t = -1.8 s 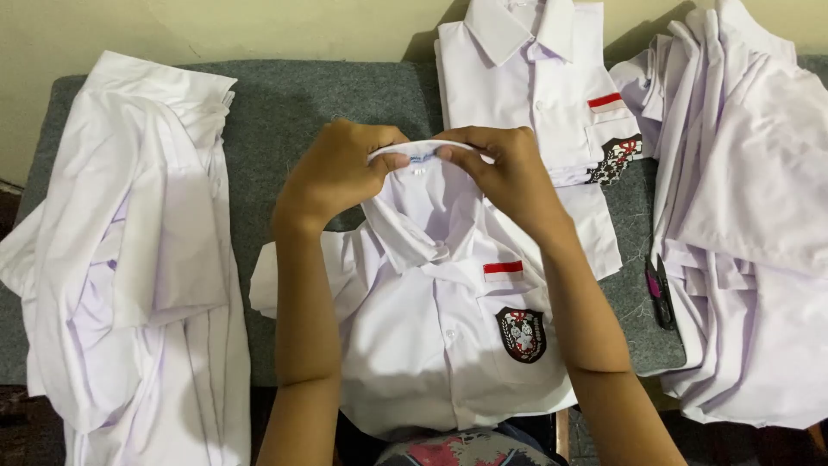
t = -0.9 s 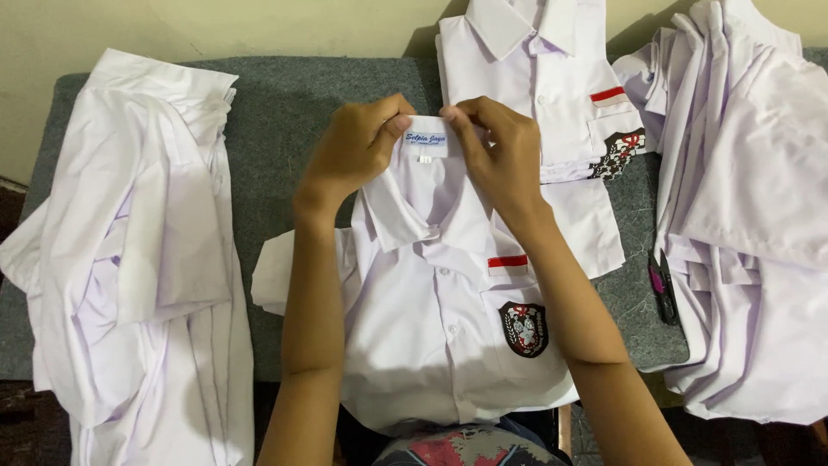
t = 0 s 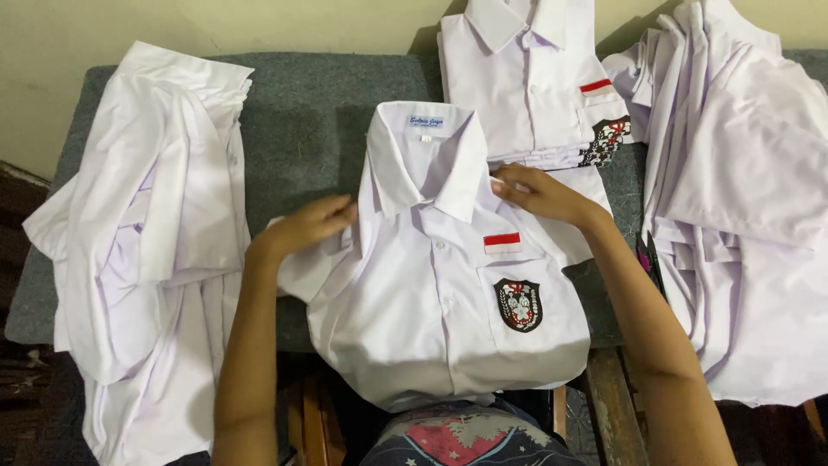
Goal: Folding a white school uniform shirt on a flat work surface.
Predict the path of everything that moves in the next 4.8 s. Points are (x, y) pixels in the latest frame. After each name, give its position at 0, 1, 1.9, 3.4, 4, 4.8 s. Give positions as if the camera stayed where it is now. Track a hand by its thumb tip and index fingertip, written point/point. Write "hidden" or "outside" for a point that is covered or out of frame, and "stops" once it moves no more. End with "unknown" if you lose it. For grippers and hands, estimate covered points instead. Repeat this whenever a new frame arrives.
white short-sleeved school uniform shirt: (437, 269) (441, 277) (433, 308) (426, 287) stops
left hand: (350, 218)/(354, 206) (307, 286)/(281, 328) (317, 299)/(292, 321) (523, 221)/(541, 196) (525, 222)/(527, 191) (550, 179)/(578, 152)
right hand: (497, 189)/(492, 194) (575, 249)/(610, 273) (616, 248)/(624, 252) (639, 234)/(642, 231) (634, 240)/(640, 214) (591, 226)/(582, 213)

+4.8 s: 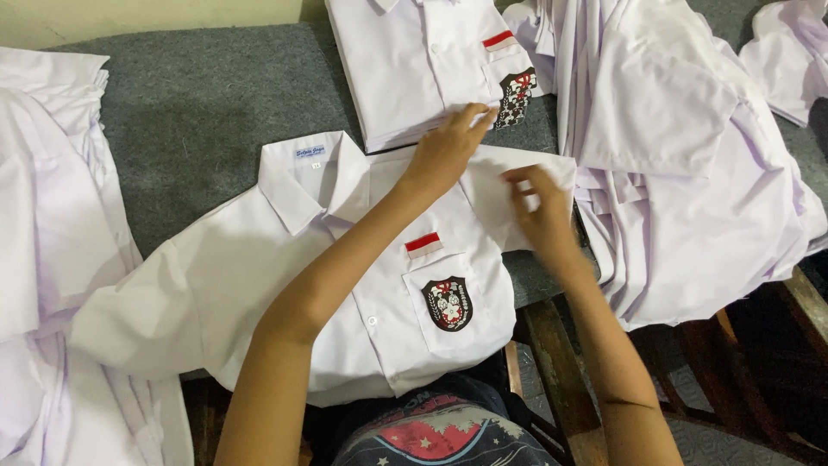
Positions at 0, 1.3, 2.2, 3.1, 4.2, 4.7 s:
left hand: (469, 146)/(492, 114) (429, 215)/(421, 174) (225, 189)/(216, 197) (195, 218)/(184, 242) (16, 337)/outside (111, 365)/(90, 349)
right hand: (514, 189)/(503, 177) (429, 196)/(428, 163) (467, 142)/(469, 140) (469, 145)/(486, 145) (443, 144)/(434, 135) (225, 313)/(182, 289)

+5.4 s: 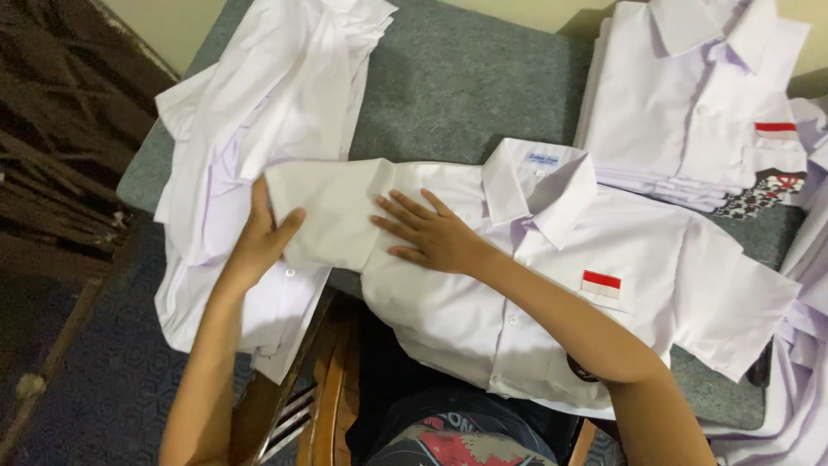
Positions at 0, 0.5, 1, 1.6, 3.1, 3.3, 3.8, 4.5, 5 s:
white short-sleeved school uniform shirt: (515, 278) (514, 277) (513, 274) (517, 271) (547, 230) (548, 213) (544, 238) (539, 241) (534, 236)
left hand: (305, 204)/(272, 161) (312, 208)/(285, 175) (397, 195)/(386, 157) (520, 196)/(516, 153) (464, 71)/(427, 77) (479, 45)/(445, 55) (541, 186)/(565, 154) (534, 186)/(563, 156) (411, 240)/(410, 200)
right hand: (390, 254)/(374, 220) (407, 210)/(392, 186) (424, 198)/(425, 165) (534, 189)/(559, 150) (741, 119)/(774, 146) (749, 82)/(765, 103) (509, 294)/(512, 246) (512, 345)/(512, 315) (637, 316)/(638, 277)

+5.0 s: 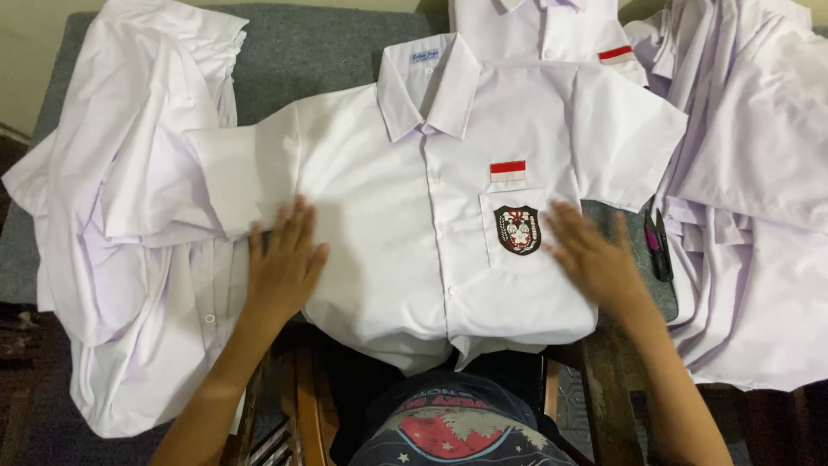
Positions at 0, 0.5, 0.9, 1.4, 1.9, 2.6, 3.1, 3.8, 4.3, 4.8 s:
left hand: (326, 246)/(313, 207) (412, 276)/(408, 232) (331, 225)/(302, 190) (393, 186)/(388, 152) (362, 127)/(359, 96) (352, 173)/(343, 130) (330, 247)/(320, 209) (471, 242)/(475, 208) stops
right hand: (549, 253)/(541, 218) (437, 291)/(434, 245) (457, 284)/(455, 240) (458, 283)/(455, 239) (462, 282)/(459, 239) (460, 281)/(457, 238) (458, 279)/(456, 239) (525, 274)/(520, 236) (504, 275)/(499, 246) (585, 250)/(593, 213)

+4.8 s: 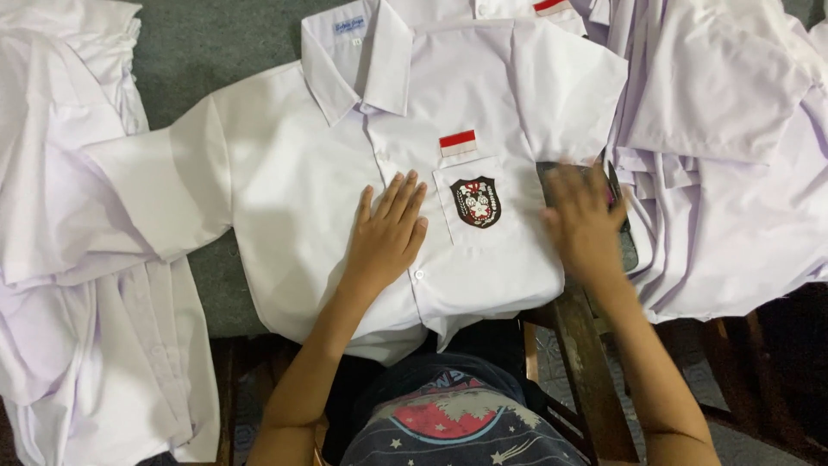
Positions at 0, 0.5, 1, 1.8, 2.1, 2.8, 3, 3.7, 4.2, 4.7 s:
white short-sleeved school uniform shirt: (393, 188) (389, 189) (389, 190) (397, 201) (389, 215) (332, 241) (349, 231) outside (369, 125) (379, 159)
left hand: (423, 220)/(426, 186) (423, 220)/(425, 186) (423, 221)/(425, 188) (518, 61)/(505, 37) (398, 65)/(377, 37) (234, 143)/(233, 119) (215, 133)/(219, 101) (194, 134)/(198, 117) (157, 199)/(172, 192) (188, 307)/(144, 293)
right hand: (542, 211)/(545, 173) (469, 323)/(465, 307) (521, 247)/(529, 238) (496, 266)/(529, 234) (499, 273)/(509, 236) (394, 295)/(407, 281) (413, 266)/(419, 241) (446, 25)/(421, 20) (475, 206)/(469, 204) (553, 238)/(539, 227)

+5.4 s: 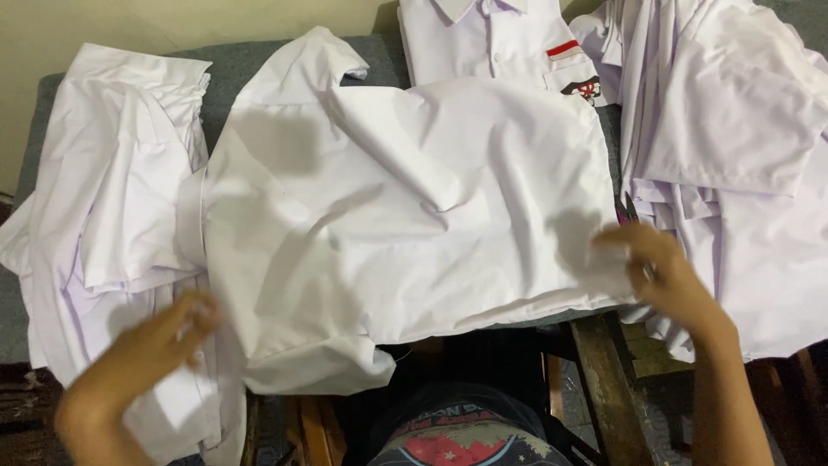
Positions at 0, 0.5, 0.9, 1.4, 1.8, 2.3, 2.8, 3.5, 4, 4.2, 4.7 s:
white short-sleeved school uniform shirt: (408, 214) (415, 217) (419, 222) (413, 213) (411, 218) (410, 201) (410, 214) (411, 232) (414, 209) (421, 203) (419, 201)
left hand: (215, 316)/(222, 322) (264, 93)/(235, 90) (293, 70)/(265, 85) (236, 35)/(206, 38) (213, 45)/(201, 28) (206, 16)/(206, 16) (397, 92)/(390, 86) (400, 142)/(395, 140) (403, 106)/(395, 112) (409, 71)/(404, 77) (417, 65)/(410, 76)
right hand: (645, 267)/(602, 246) (589, 111)/(594, 159) (572, 131)/(567, 156) (576, 139)/(597, 109) (567, 113)/(573, 113) (611, 73)/(627, 60) (604, 88)/(628, 70) (543, 175)/(547, 164) (566, 131)/(624, 71) (602, 67)/(647, 20) (599, 23)/(601, 21)

